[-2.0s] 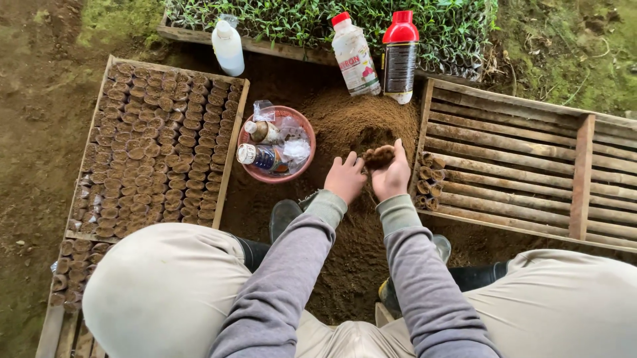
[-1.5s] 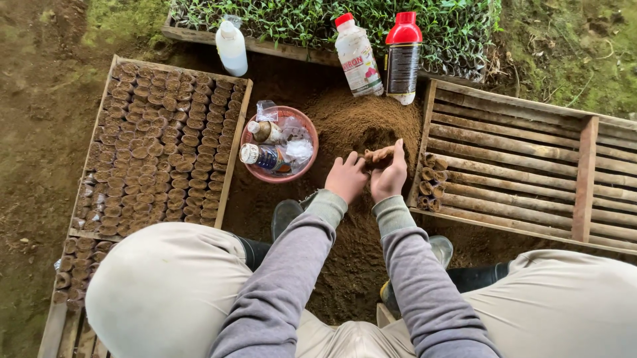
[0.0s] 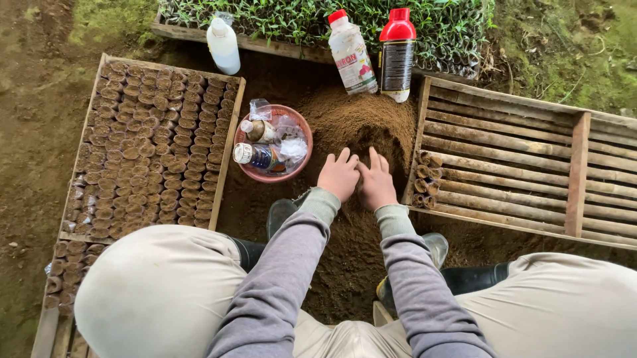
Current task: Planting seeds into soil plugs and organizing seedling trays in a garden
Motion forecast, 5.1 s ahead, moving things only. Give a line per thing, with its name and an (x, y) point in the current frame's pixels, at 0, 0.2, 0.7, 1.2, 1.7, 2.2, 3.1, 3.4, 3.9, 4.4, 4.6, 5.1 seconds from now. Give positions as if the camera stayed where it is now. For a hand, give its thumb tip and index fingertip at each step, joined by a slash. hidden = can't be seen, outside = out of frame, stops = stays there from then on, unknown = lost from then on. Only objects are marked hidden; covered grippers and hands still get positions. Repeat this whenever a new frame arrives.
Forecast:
left hand: (352, 176)/(352, 175) (351, 177)/(352, 177) (347, 183)/(353, 177) (344, 190)/(353, 175) (352, 177)/(354, 176) (350, 178)/(355, 175) (349, 176)/(352, 174) (348, 178)/(353, 176) (344, 194)/(355, 176) (351, 179)/(355, 176) stops
right hand: (363, 181)/(357, 164) (363, 175)/(361, 168) (378, 187)/(381, 181) (383, 155)/(377, 151) (398, 129)/(376, 152) (384, 143)/(360, 166) (359, 162)/(351, 171) (363, 157)/(355, 166) (375, 166)/(374, 174) (396, 134)/(377, 147) (394, 133)/(372, 152) (371, 171)/(361, 166)

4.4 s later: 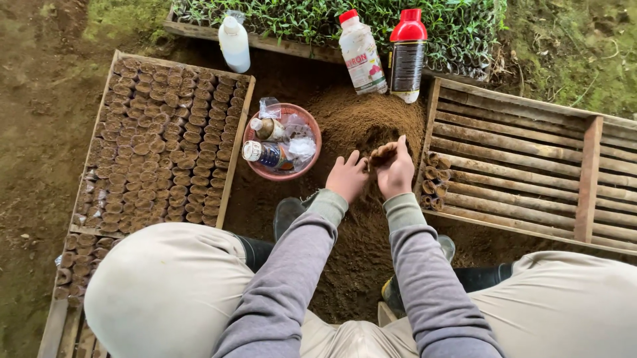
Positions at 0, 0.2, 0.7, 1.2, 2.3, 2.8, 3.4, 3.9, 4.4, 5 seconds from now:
small soil-filled plastic sleeve: hidden hidden (371, 173) (374, 177) (403, 192) (387, 181) (386, 185) (380, 183) (372, 179) (361, 170)
left hand: (359, 180)/(363, 176) (360, 179)/(363, 177) (359, 180)/(363, 176) (355, 195)/(368, 177) (386, 199)/(407, 188) (372, 164)/(396, 170) (372, 161)/(394, 175) (368, 160)/(386, 174) (360, 158)/(378, 176) (339, 149)/(367, 170)
right hand: (406, 135)/(387, 148) (405, 135)/(382, 153) (380, 173)/(370, 167) (368, 180)/(370, 171) (401, 184)/(403, 181) (394, 195)/(392, 190) (388, 196)/(390, 194) (377, 199)/(384, 179) (394, 186)/(388, 164) (385, 187)/(382, 190)

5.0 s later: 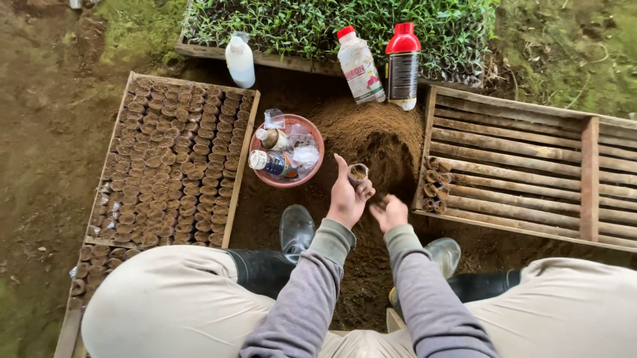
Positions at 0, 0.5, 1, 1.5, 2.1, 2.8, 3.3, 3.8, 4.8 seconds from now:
small soil-filled plastic sleeve: (358, 175) (358, 175) (374, 180) (378, 186) (367, 182) (369, 184) (360, 181) (364, 182) (376, 191)
left hand: (336, 156)/(364, 175) (336, 156)/(365, 174) (356, 156)/(380, 183) (362, 160)/(385, 185) (348, 158)/(373, 185) (351, 158)/(375, 186) (341, 159)/(370, 179) (340, 161)/(372, 181) (357, 160)/(378, 189)
right hand: (385, 194)/(382, 196) (403, 160)/(387, 164) (431, 131)/(405, 153) (433, 137)/(401, 168) (374, 168)/(375, 149) (395, 156)/(395, 152) (393, 164)/(396, 170) (428, 140)/(414, 149) (447, 141)/(409, 162)

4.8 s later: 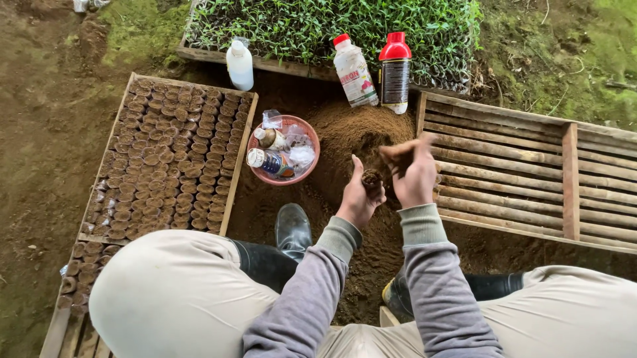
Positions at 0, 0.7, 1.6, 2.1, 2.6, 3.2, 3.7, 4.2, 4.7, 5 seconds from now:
small soil-filled plastic sleeve: (371, 183) (372, 179) (385, 180) (449, 185) (442, 202) (436, 207) (435, 207) (434, 196) (440, 207) (440, 207)
left hand: (353, 154)/(374, 182) (353, 146)/(379, 174) (367, 166)/(401, 169) (398, 172)/(411, 186) (415, 174)/(412, 187) (411, 173)/(409, 185) (404, 174)/(402, 187) (393, 177)/(391, 188) (364, 176)/(353, 180) (342, 186)/(346, 185)
right hand: (438, 132)/(402, 152) (360, 178)/(365, 155) (381, 183)/(385, 170) (441, 189)/(445, 179) (441, 207)/(446, 197) (433, 214)/(437, 200) (429, 215)/(439, 198) (430, 194)/(445, 177) (365, 175)/(370, 180) (339, 158)/(347, 165)

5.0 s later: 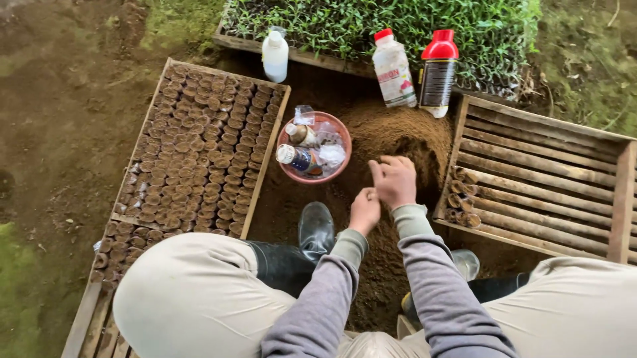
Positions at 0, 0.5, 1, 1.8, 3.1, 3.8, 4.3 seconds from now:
small clear plastic sleeve: hidden hidden (333, 155) (329, 146) (434, 170) (434, 174) (443, 174)
left hand: (371, 191)/(374, 190) (358, 204)/(362, 200) (358, 201)/(365, 204) (356, 191)/(365, 198) (432, 178)/(430, 173) (446, 189)/(444, 176) (444, 189)/(442, 175)
right hand: (371, 162)/(378, 170) (322, 181)/(325, 170) (343, 159)/(338, 154) (341, 154)/(338, 150) (435, 179)/(433, 179) (436, 179)/(441, 175) (442, 176)/(447, 171)

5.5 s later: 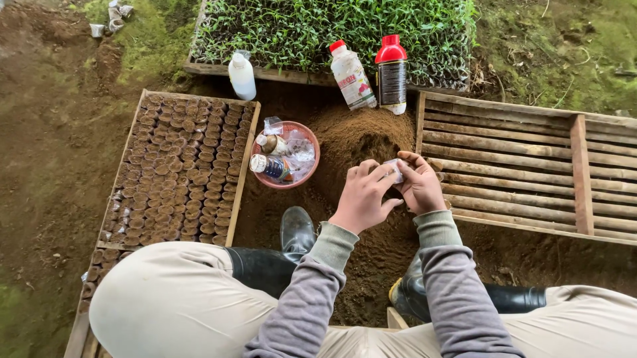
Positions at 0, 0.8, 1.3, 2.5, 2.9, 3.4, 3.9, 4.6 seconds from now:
small clear plastic sleeve: (394, 171) (365, 176) (365, 172) hidden hidden hidden hidden hidden
left hand: (398, 203)/(396, 179) (376, 208)/(369, 185) (374, 198)/(368, 179) (381, 197)/(377, 185) (377, 198)/(375, 185) (376, 198)/(373, 187) (373, 190)/(372, 185) (367, 191)/(368, 186)
right hand: (400, 161)/(400, 155) (402, 174)/(401, 170) (407, 151)/(412, 148) (408, 132)/(391, 153) (400, 140)/(379, 159) (382, 183)/(373, 177) (381, 180)/(371, 174) (400, 173)/(402, 160)

